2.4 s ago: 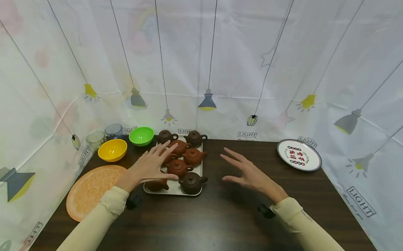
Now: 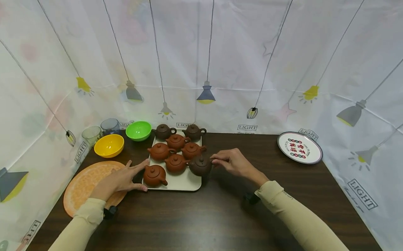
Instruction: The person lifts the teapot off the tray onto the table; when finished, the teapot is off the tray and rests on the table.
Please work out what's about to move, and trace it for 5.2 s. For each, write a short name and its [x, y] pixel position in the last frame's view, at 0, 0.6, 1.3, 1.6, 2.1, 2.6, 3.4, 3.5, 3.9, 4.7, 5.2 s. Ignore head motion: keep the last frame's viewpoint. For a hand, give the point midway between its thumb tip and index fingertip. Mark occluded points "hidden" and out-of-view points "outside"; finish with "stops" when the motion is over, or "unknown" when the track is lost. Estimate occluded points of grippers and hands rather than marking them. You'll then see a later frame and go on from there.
dark brown clay teapot: [200, 165] [214, 136] [217, 136] stops
red-brown clay teapot: [154, 176] [154, 176] [154, 176] [154, 176] [154, 176] [154, 176] [154, 174] [154, 175] [153, 176] [187, 168] [234, 142]
right hand: [218, 160] [229, 134] [232, 134] [232, 133] [231, 128] [193, 160] [172, 176] [172, 175] [172, 173] [207, 162] [251, 138]

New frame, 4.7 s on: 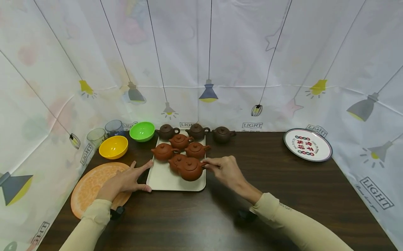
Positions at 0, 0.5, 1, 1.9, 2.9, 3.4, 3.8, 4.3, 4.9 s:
red-brown clay teapot: [190, 169] [238, 141] [253, 133] [247, 135] stops
red-brown clay teapot: [178, 162] [178, 162] [178, 162] [178, 162] [178, 162] [178, 162] [179, 164] [180, 164] [209, 147]
right hand: [211, 162] [256, 137] [268, 131] [264, 133] [234, 136] [200, 159] [197, 161] [198, 160] [228, 146]

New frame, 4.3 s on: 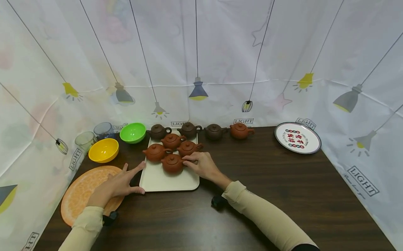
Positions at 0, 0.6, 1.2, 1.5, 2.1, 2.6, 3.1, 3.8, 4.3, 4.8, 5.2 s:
red-brown clay teapot: [173, 164] [201, 146] [260, 128] [271, 129] [265, 133] stops
red-brown clay teapot: [188, 149] [188, 149] [188, 149] [188, 149] [188, 149] [188, 149] [188, 149] [188, 149] [188, 150] [191, 147] [202, 145]
right hand: [190, 159] [219, 144] [275, 130] [284, 132] [278, 135] [280, 133] [255, 124] [207, 144] [205, 144] [208, 143] [219, 141]

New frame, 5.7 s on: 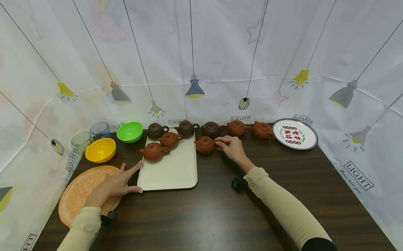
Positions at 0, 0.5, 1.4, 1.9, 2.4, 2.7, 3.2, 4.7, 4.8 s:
red-brown clay teapot: [153, 151] [153, 151] [153, 151] [153, 152] [153, 152] [154, 153] [169, 142] [231, 143] [231, 143]
right hand: [222, 141] [222, 141] [182, 144] [171, 149] [171, 150] [172, 151] [188, 140] [248, 143] [248, 143]

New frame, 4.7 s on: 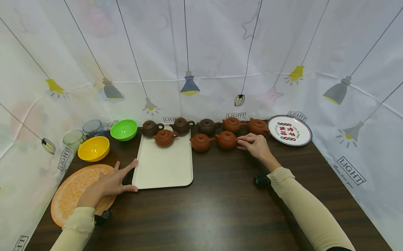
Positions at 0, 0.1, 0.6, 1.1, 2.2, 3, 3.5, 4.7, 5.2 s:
red-brown clay teapot: [164, 138] [164, 138] [164, 138] [164, 138] [163, 139] [163, 139] [177, 128] [255, 139] [253, 141]
right hand: [244, 140] [244, 140] [243, 136] [211, 124] [179, 137] [179, 137] [196, 127] [272, 139] [271, 141]

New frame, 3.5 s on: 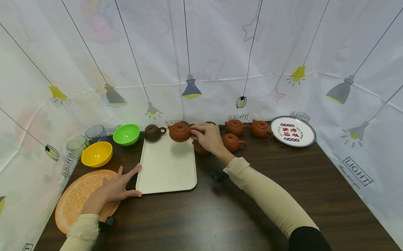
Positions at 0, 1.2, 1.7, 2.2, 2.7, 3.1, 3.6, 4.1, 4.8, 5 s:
red-brown clay teapot: [179, 132] [259, 141] [256, 143] stops
right hand: [198, 130] [276, 140] [274, 142] [273, 134] [248, 122] [208, 121] [198, 125] [195, 128] [196, 125] [200, 125]

